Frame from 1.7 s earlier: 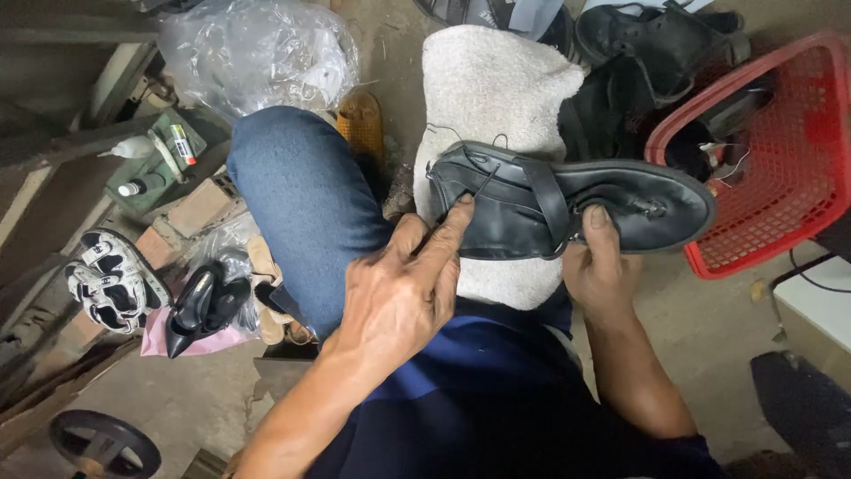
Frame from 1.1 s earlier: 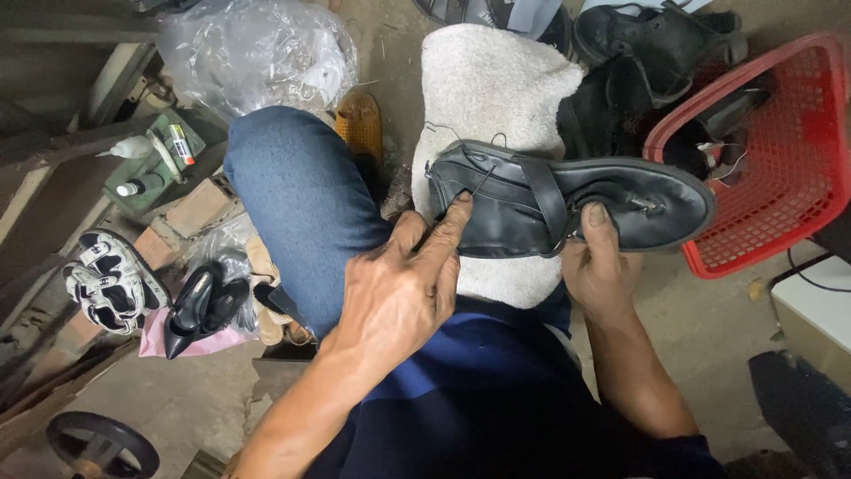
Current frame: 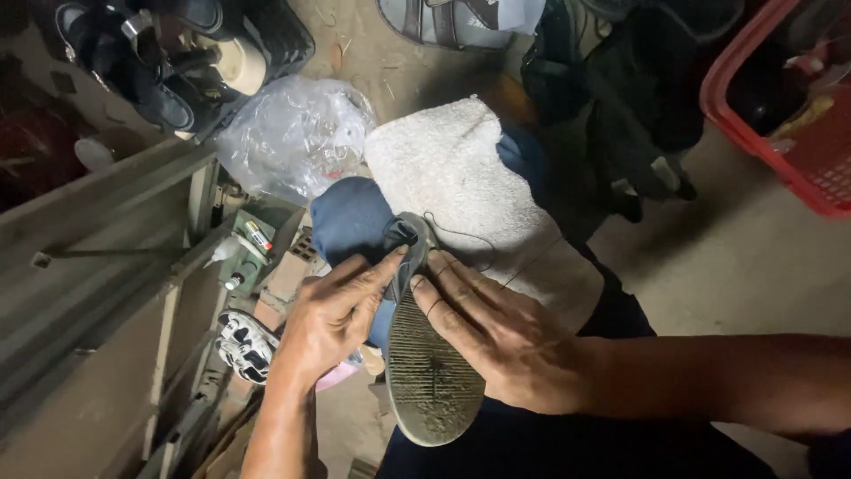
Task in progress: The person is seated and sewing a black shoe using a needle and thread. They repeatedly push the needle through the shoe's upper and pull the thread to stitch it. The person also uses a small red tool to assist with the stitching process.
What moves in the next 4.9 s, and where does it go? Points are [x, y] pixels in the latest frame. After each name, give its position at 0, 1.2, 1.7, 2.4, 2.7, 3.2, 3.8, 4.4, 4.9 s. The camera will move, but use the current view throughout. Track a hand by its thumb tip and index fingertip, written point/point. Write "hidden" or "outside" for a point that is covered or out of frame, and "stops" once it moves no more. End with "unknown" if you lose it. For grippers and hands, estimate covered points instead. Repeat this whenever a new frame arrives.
black leather sandal: [428, 330] [416, 349] [438, 370] [441, 370] [443, 346] [451, 328] [439, 333] [441, 330] [446, 358]
stitching awl needle: hidden [386, 273] [414, 313] [421, 319] [403, 317] [378, 313] [354, 310] [373, 280] [385, 295]
black thread: [476, 239] [459, 239] [452, 297] [462, 278] [460, 276] [457, 273] [452, 270] hidden hidden
left hand: [377, 288]/[395, 256] [366, 292]/[382, 272] [408, 324]/[409, 315] [416, 329]/[413, 328] [419, 300]/[407, 292] [425, 284]/[398, 298] [372, 313]/[337, 323] [399, 296]/[365, 292] [412, 314]/[383, 314]
right hand: [447, 328]/[417, 288] [461, 351]/[411, 320] [449, 307]/[436, 283] [465, 312]/[442, 300] [469, 307]/[428, 271] [490, 258]/[424, 259] [494, 279]/[443, 249] [521, 325]/[488, 301] [387, 291]/[378, 281]

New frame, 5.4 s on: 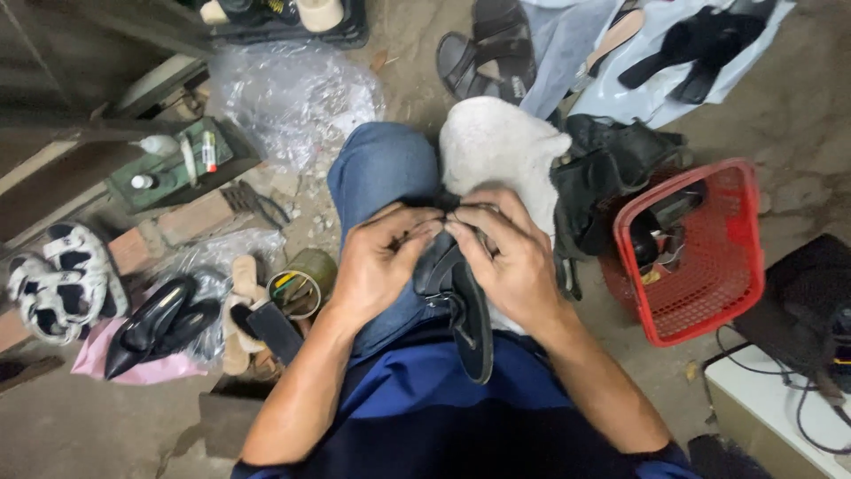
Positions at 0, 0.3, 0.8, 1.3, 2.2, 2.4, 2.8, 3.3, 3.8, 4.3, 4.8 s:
black leather sandal: [461, 293] [466, 287] [454, 273] [468, 285] [479, 284] [483, 284] [484, 281] [458, 252] [460, 238] [449, 236] [514, 241]
stitching awl needle: [432, 222] [450, 241] [422, 300] [455, 227] [465, 250] [474, 248] [464, 249] hidden hidden hidden [444, 200]
black thread: hidden [488, 233] [469, 225] [489, 246] [556, 298] [559, 301] [545, 278] [526, 244] [504, 206] [487, 208] hidden
left hand: [439, 232]/[446, 220] [441, 242]/[450, 244] [435, 273]/[417, 298] [449, 208]/[439, 215] [446, 236]/[461, 208] [463, 233]/[470, 234] [457, 254]/[455, 244] [415, 238]/[424, 245] [436, 227]/[443, 238] [403, 218]/[403, 217] [419, 268]/[421, 220]
right hand: [451, 223]/[447, 214] [468, 238]/[483, 209] [456, 253]/[462, 201] [481, 261]/[485, 229] [497, 319]/[493, 267] [501, 318]/[494, 266] [503, 312]/[502, 265] [517, 290]/[509, 267] [695, 237]/[662, 281] [542, 344]/[522, 289] [589, 269]/[581, 250]

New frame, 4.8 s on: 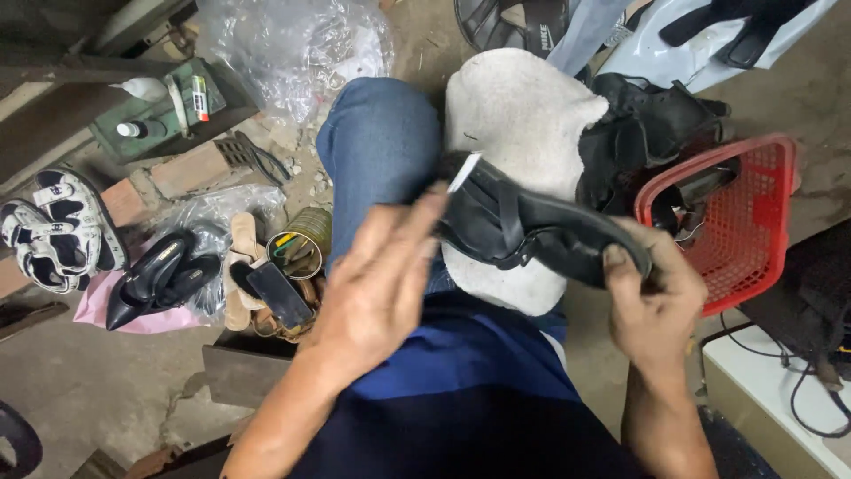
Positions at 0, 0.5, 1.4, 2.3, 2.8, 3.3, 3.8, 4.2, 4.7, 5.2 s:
black leather sandal: [539, 224] [554, 217] [564, 217] [597, 225] [574, 231] [564, 242] [551, 245] [552, 241] [550, 240] [489, 232]
stitching awl needle: [461, 174] [493, 201] [506, 196] [526, 200] hidden hidden hidden hidden hidden [417, 200]
black thread: hidden hidden hidden hidden [610, 196] [629, 188] [627, 187] [618, 185] [626, 175] [548, 181]
left hand: [429, 250]/[434, 197] [462, 246]/[476, 213] [470, 249]/[490, 211] [496, 236]/[518, 220] [482, 213]/[519, 194] [486, 209]/[519, 190] [463, 222]/[512, 188] [477, 215]/[517, 188] [449, 219]/[493, 193] [399, 195]/[421, 180]
right hand: [616, 255]/[607, 232] [638, 230]/[633, 210] [643, 228]/[637, 211] [585, 239]/[582, 237] [539, 282]/[563, 222] [551, 259]/[570, 214] [551, 254]/[572, 211] [542, 251]/[561, 212] [549, 256]/[561, 203] [489, 243]/[483, 195]

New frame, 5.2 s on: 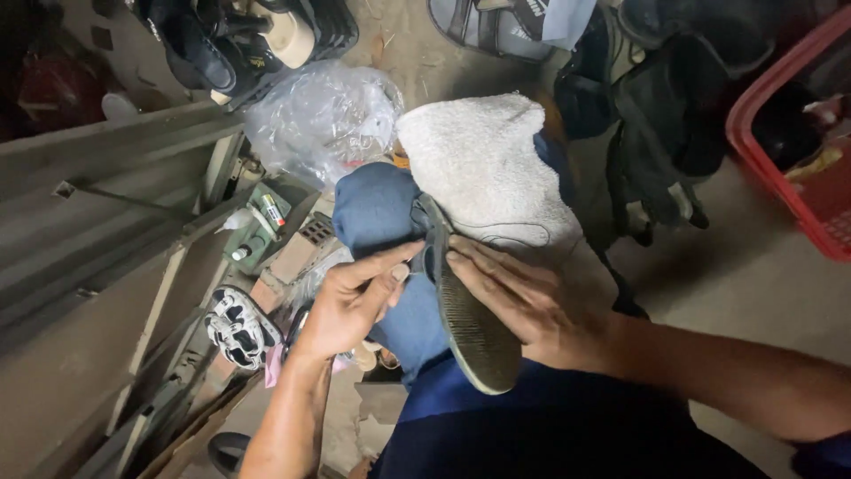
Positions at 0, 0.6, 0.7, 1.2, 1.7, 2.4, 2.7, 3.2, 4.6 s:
black leather sandal: [468, 299] [475, 289] [475, 288] [463, 290] [474, 301] [481, 322] [480, 312] [481, 305] [477, 290]
stitching awl needle: [415, 270] hidden hidden hidden [443, 256] [461, 281] [460, 271] hidden [412, 260]
black thread: [512, 229] [523, 213] [522, 212] [521, 208] [494, 235] [494, 266] [490, 265] hidden hidden
left hand: [394, 275]/[415, 248] [406, 255]/[425, 229] [400, 248]/[426, 220] [412, 250]/[427, 224] [424, 264]/[436, 258] [455, 287]/[454, 294] [448, 277]/[456, 279] [461, 276]/[442, 287] [448, 283]/[402, 276]
right hand: [481, 301]/[453, 263] [484, 273]/[465, 243] [485, 268]/[463, 240] [476, 281]/[454, 245] [527, 245]/[518, 219] [517, 280]/[501, 259] [501, 290]/[479, 255] [527, 270]/[454, 254] [517, 261]/[540, 281]

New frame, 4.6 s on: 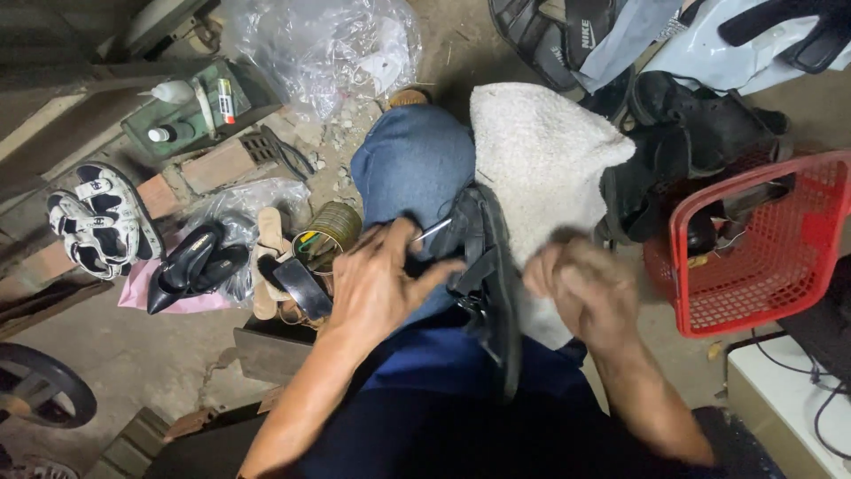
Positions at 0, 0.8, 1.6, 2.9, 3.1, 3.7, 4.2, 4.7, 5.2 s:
black leather sandal: [489, 282] [513, 269] [521, 276] [523, 275] [521, 277] [523, 277] [524, 275] [520, 273] [512, 275]
stitching awl needle: [431, 230] [475, 241] [469, 257] [480, 254] [497, 297] [464, 250] [476, 242] [487, 296] [485, 287]
left hand: [463, 266]/[412, 242] [450, 237]/[478, 206] [471, 258]/[472, 255] [478, 252]/[479, 252] [494, 289]/[489, 293] [466, 248]/[463, 240] [470, 245]/[473, 236] [480, 291]/[481, 284] [493, 268]/[465, 280]
right hand: [562, 271]/[566, 295] [536, 342]/[546, 278] [550, 331]/[552, 281] [550, 331]/[554, 284] [550, 331]/[552, 284] [552, 333]/[556, 284] [554, 331]/[557, 284] [548, 332]/[551, 283] [537, 336]/[538, 285]

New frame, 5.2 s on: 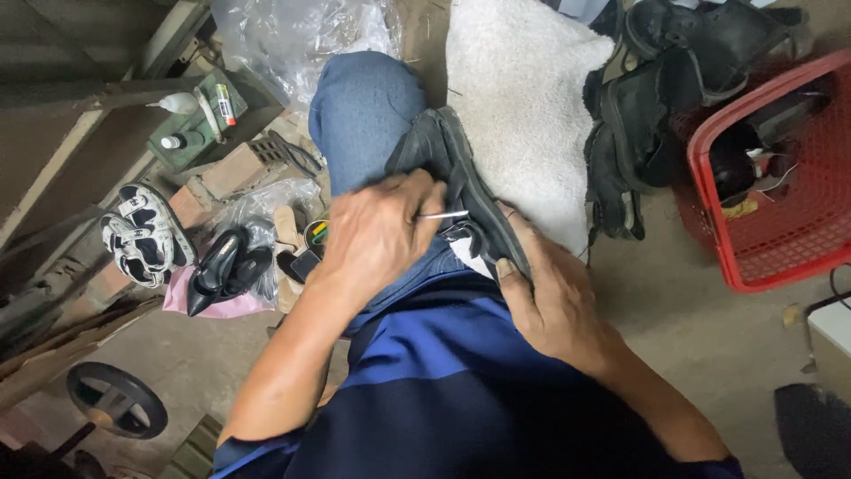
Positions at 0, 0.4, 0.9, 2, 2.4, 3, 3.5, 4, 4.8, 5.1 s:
black leather sandal: [468, 197] [471, 199] [495, 202] [471, 173] [485, 177] [470, 195] [464, 196] [490, 194] [473, 201] [487, 210]
stitching awl needle: [444, 216] [466, 208] [436, 170] [357, 145] [376, 117] [394, 221] [406, 220] [436, 233] [396, 215] [425, 185]
black thread: hidden hidden [540, 188] [427, 87] [442, 91] [555, 154] hidden hidden hidden hidden
left hand: [446, 192]/[424, 212] [428, 178]/[442, 159] [434, 188]/[438, 183] [358, 157]/[358, 171] [379, 131]/[378, 141] [411, 218]/[420, 215] [412, 224]/[420, 217] [436, 227]/[446, 228] [372, 273]/[380, 233] [402, 237]/[417, 196]
right hand: [500, 257]/[496, 205] [501, 262]/[500, 208] [543, 243]/[529, 188] [525, 210]/[511, 151] [546, 209]/[532, 165] [669, 132]/[668, 147] [563, 298]/[553, 195] [552, 301]/[562, 262] [498, 240]/[467, 242] [506, 261]/[488, 251]

